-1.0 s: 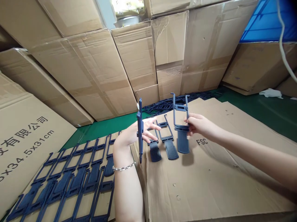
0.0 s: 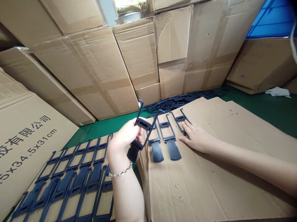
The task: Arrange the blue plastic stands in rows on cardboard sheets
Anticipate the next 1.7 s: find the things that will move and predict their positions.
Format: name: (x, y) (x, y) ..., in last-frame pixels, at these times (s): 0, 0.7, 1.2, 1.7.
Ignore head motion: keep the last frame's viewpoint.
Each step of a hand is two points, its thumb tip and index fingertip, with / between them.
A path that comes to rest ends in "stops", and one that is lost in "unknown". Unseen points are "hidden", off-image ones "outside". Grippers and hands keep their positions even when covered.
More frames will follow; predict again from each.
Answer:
blue plastic stand: (183, 126) (184, 132) stops
blue plastic stand: (142, 132) (154, 130) (188, 130) (222, 145)
left hand: (141, 129)/(145, 127) (153, 125)/(155, 129) (170, 132)/(167, 135) (149, 124)/(148, 134)
right hand: (179, 136)/(182, 123) (174, 138)/(170, 126) (187, 123)/(185, 128) (214, 137)/(213, 127)

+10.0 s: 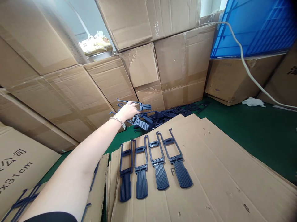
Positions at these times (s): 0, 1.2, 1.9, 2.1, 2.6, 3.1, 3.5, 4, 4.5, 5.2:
bunch of blue plastic stands: (137, 115) (134, 121) (142, 159) (138, 163) (143, 184) (148, 190) (141, 171) (132, 166) (114, 154) (116, 154)
blue plastic stand: hidden hidden hidden hidden hidden hidden hidden (178, 165) (195, 155) (226, 171)
left hand: (134, 112)/(139, 114) (111, 132)/(121, 123) (120, 167)/(132, 155) (112, 173)/(126, 158) (113, 186)/(126, 168) (110, 199)/(130, 182) (116, 171)/(127, 169) (106, 173)/(109, 180) (94, 172)/(97, 173) (98, 168)/(100, 172)

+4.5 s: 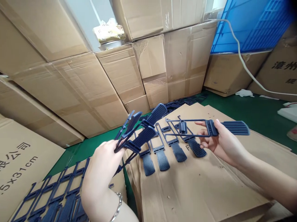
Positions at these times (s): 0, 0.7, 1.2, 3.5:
bunch of blue plastic stands: (138, 133) (140, 132) (143, 133) (117, 130)
blue plastic stand: (209, 128) (229, 143) (201, 129) (205, 133)
left hand: (124, 146)/(125, 149) (127, 144)/(128, 148) (130, 141)/(133, 145) (114, 118)/(124, 123)
right hand: (213, 120)/(198, 122) (237, 145)/(225, 135) (202, 138)/(197, 129) (240, 135)/(243, 129)

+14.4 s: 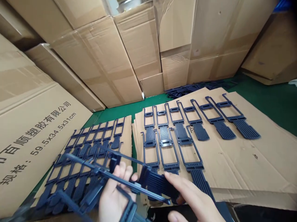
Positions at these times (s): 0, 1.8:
bunch of blue plastic stands: (111, 185) (109, 167)
blue plastic stand: (145, 176) (221, 166)
left hand: (120, 164)/(118, 166) (111, 156)/(114, 142)
right hand: (171, 210)/(166, 173) (234, 199)/(220, 174)

